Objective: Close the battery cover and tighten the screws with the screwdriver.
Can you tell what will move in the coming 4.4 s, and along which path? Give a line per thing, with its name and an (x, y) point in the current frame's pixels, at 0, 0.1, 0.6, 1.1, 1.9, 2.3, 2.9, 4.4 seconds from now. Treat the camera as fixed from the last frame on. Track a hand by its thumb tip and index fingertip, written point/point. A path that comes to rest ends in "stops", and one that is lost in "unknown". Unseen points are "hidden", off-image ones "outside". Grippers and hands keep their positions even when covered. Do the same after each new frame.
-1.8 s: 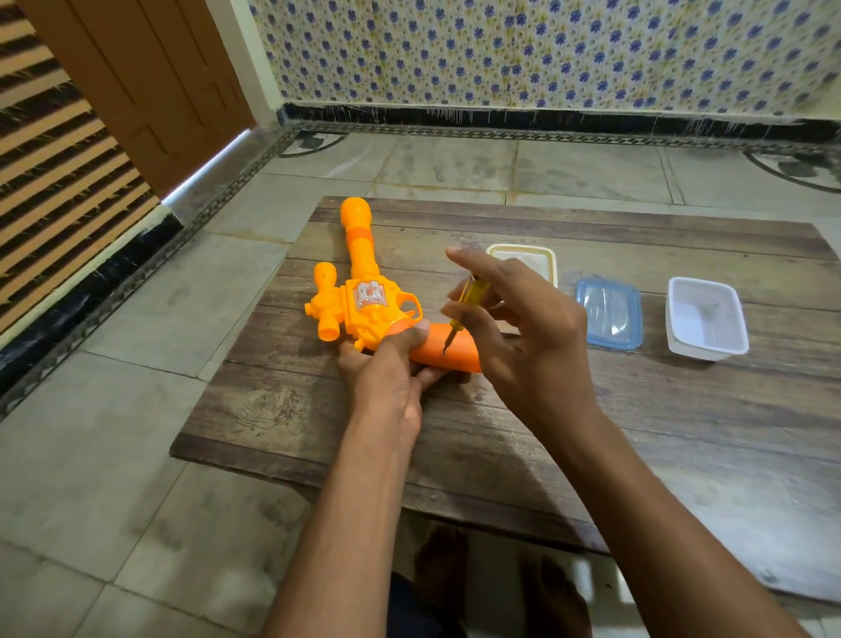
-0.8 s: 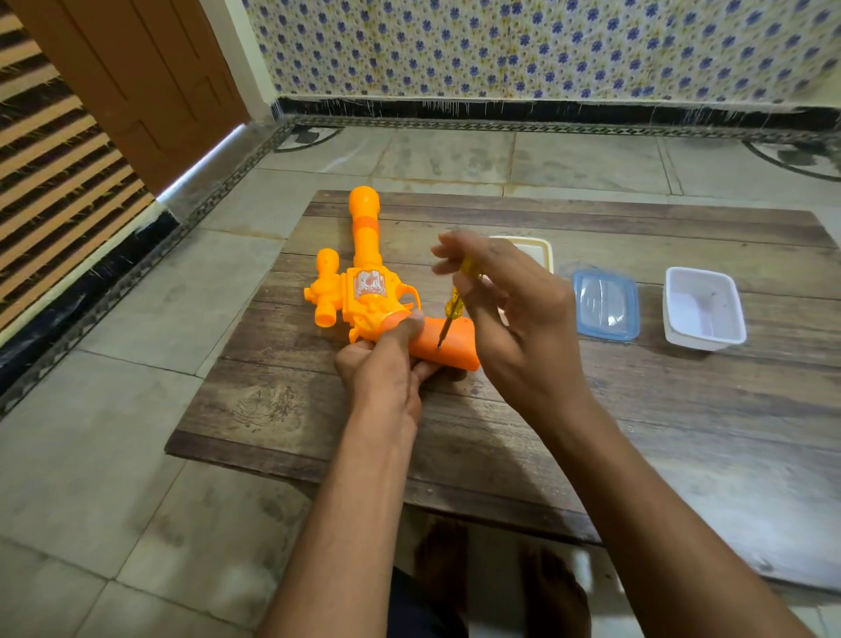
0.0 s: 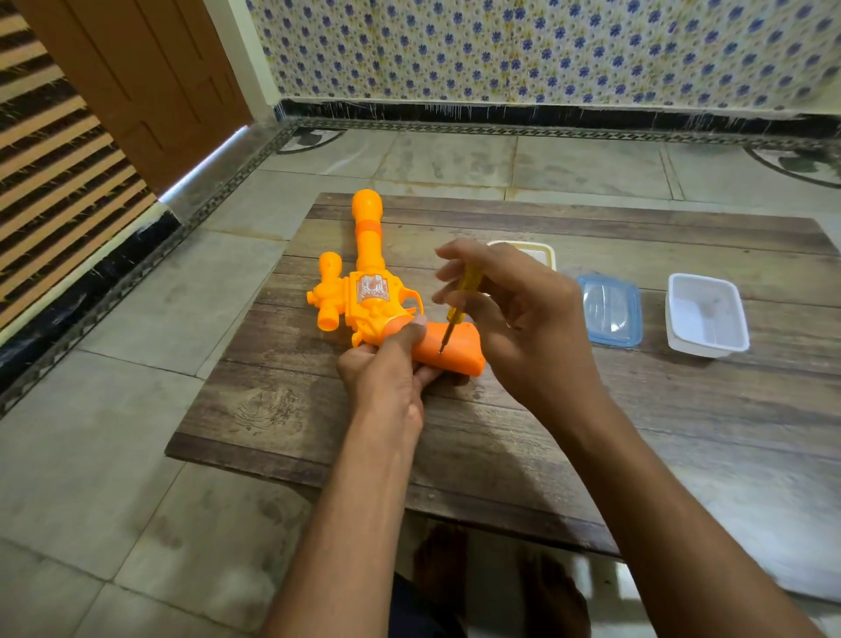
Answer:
right hand: (462, 293)/(447, 253) (444, 293)/(451, 256) (463, 286)/(453, 240) (467, 285)/(457, 252) (465, 288)/(452, 247) (458, 287)/(456, 235) (475, 293)/(455, 249) (469, 289)/(450, 249)

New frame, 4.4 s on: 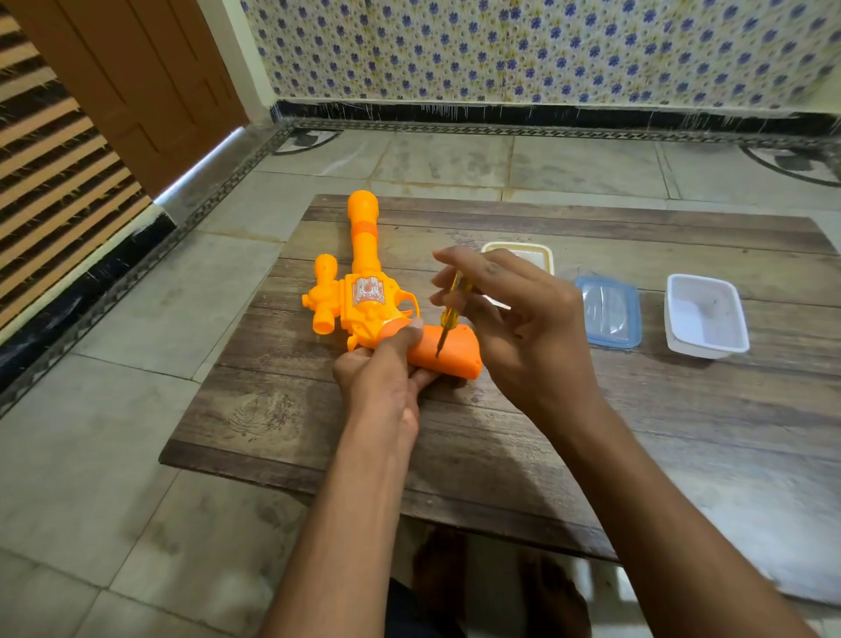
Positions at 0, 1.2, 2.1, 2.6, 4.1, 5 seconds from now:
yellow screwdriver: (452, 312) (449, 311) (446, 314) (445, 305) (448, 302) (494, 310)
left hand: (425, 327)/(411, 317) (424, 331)/(408, 324) (424, 328)/(407, 324) (422, 329)/(406, 326) (423, 330)/(405, 327) (408, 335)/(390, 363)
right hand: (467, 293)/(447, 252) (444, 302)/(443, 268) (454, 293)/(441, 277) (438, 306)/(440, 278) (445, 309)/(442, 272) (505, 307)/(507, 287)

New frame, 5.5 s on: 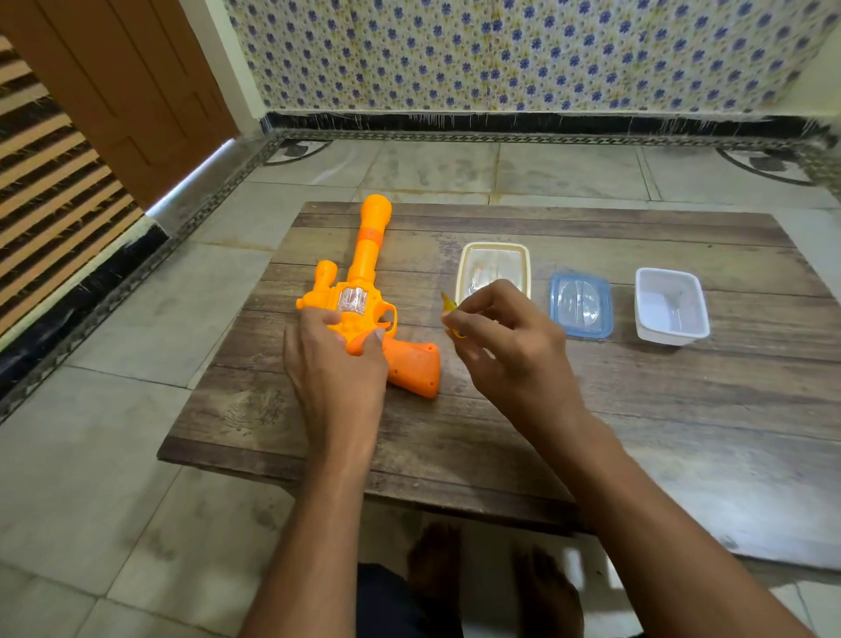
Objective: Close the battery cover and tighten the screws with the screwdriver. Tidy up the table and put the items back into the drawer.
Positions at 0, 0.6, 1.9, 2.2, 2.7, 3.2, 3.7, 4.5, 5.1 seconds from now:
yellow screwdriver: (452, 313) (480, 352) (494, 363) stops
blue plastic lid: (581, 304) (581, 304) (581, 304) (587, 302) (645, 251) (666, 274) (665, 300) (627, 313) (635, 320)
small white plastic container: (671, 306) (671, 306) (671, 306) (671, 306) (671, 306) (671, 306) (677, 311) (638, 319) (648, 324)
left hand: (380, 327)/(340, 319) (418, 328)/(407, 301) (579, 339)/(588, 337) (580, 330)/(588, 329) (622, 281)/(627, 285) (643, 283)/(636, 281) (642, 305)/(639, 295) (604, 296)/(597, 289) (621, 281)/(611, 264)
right hand: (462, 321)/(456, 312) (494, 369)/(500, 365) (668, 318)/(677, 316) (671, 316)/(675, 324) (712, 254)/(690, 282) (715, 276)/(723, 259) (712, 304)/(720, 280) (662, 305)/(672, 289) (674, 285)/(651, 291)

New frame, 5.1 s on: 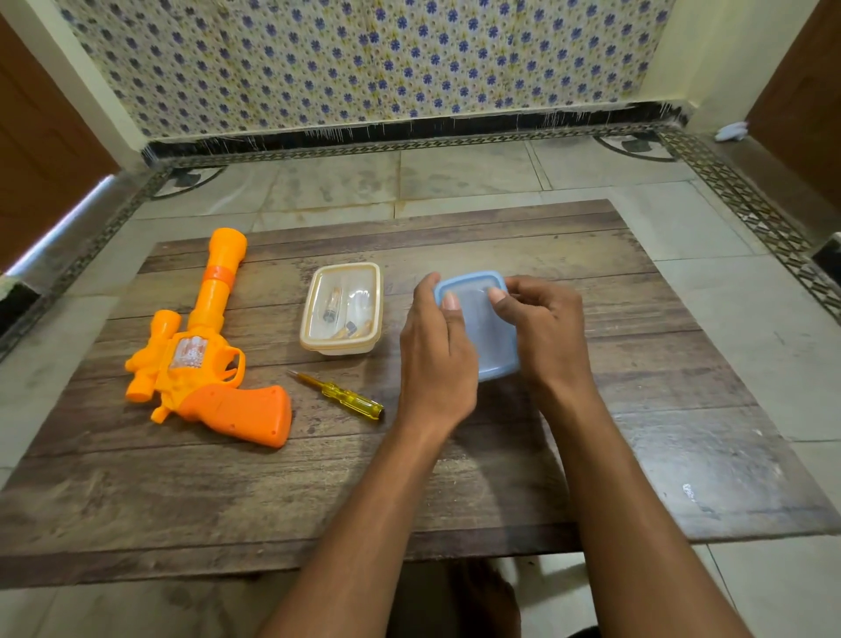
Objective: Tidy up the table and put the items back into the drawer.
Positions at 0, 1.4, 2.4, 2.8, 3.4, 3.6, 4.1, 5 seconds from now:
yellow screwdriver: (342, 396) (342, 396) (367, 404) (377, 407) (345, 289) (311, 298) (242, 294) (225, 284)
blue plastic lid: (480, 325) (460, 332) (437, 351) (441, 352) (395, 330) (362, 329) (309, 322) (293, 315)
small white plastic container: (480, 330) (440, 341) (418, 384) (427, 386) (351, 361) (306, 357) (226, 341) (217, 323)
cream container with batteries: (343, 309) (343, 309) (343, 309) (343, 309) (343, 309) (343, 309) (351, 287) (389, 321)
left hand: (446, 292)/(443, 275) (417, 280)/(436, 318) (366, 394)/(342, 379) (383, 419)/(361, 395) (349, 306)/(371, 314) (324, 293)/(332, 310) (259, 301)/(262, 316) (234, 285)/(245, 293)
right hand: (493, 289)/(478, 297) (482, 259)/(484, 334) (444, 299)/(478, 352) (451, 302)/(492, 351) (410, 279)/(432, 332) (376, 276)/(399, 331) (357, 295)/(382, 324) (429, 325)/(417, 308)

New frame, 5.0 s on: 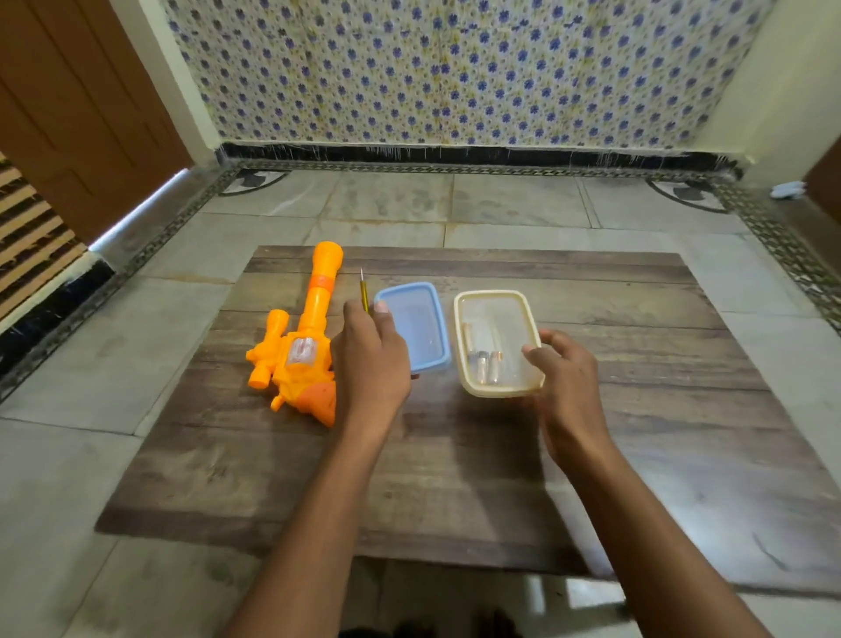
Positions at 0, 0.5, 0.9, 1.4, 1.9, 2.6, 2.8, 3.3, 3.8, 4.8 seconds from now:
yellow screwdriver: (364, 293) (345, 141) outside hidden hidden hidden hidden hidden hidden hidden
blue plastic lid: (414, 326) (401, 197) outside hidden hidden hidden hidden hidden hidden hidden
small white plastic container: (414, 332) (401, 205) outside hidden hidden hidden hidden hidden hidden hidden
cream container with batteries: (498, 342) (511, 148) outside hidden hidden hidden hidden hidden hidden hidden
left hand: (375, 296)/(375, 302) (360, 137)/(362, 172) outside unknown
right hand: (526, 349)/(515, 333) (550, 189)/(531, 161) outside unknown

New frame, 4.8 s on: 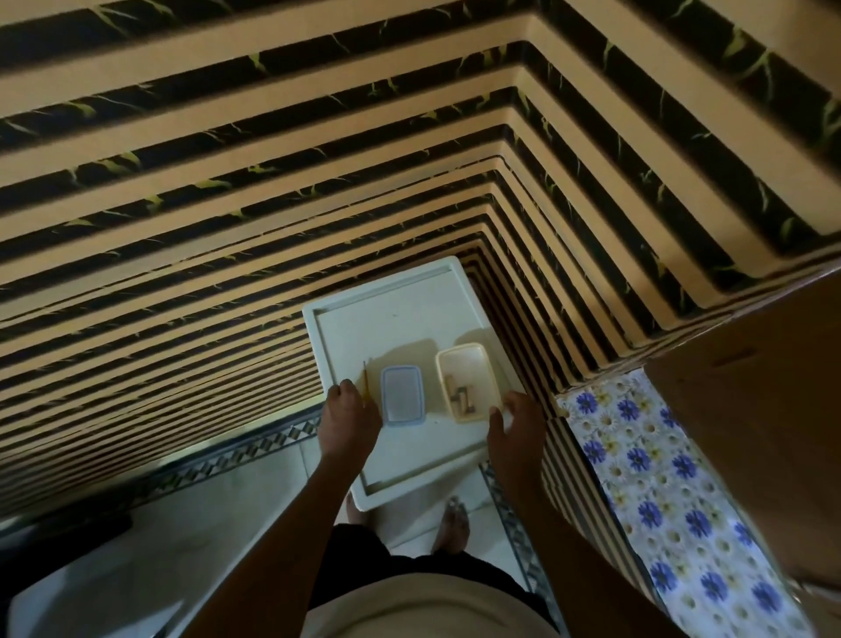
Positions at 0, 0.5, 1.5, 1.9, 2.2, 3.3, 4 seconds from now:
blue plastic lid: (402, 395) (402, 395) (402, 395) (402, 395) (402, 395) (402, 392) (461, 506)
small white plastic container: (402, 397) (402, 397) (402, 397) (402, 397) (402, 397) (401, 395) (460, 509)
cream container with batteries: (469, 383) (469, 383) (469, 383) (469, 383) (469, 383) (466, 382) (526, 475)
ribbed drawer flap with orange handle: hidden (453, 479) (443, 480) (459, 531) (458, 547) (435, 522) (435, 522)
left hand: (364, 404)/(354, 399) (364, 465)/(351, 415) (363, 469)/(350, 422) (365, 472)/(349, 423) (369, 475)/(353, 424) (391, 412)/(372, 394) (448, 527)/(440, 512)
right hand: (494, 412)/(502, 401) (499, 480)/(499, 477) (445, 539)/(449, 499) (490, 584)/(482, 571) (487, 568)/(477, 558) (485, 399)/(499, 389) (555, 500)/(561, 489)

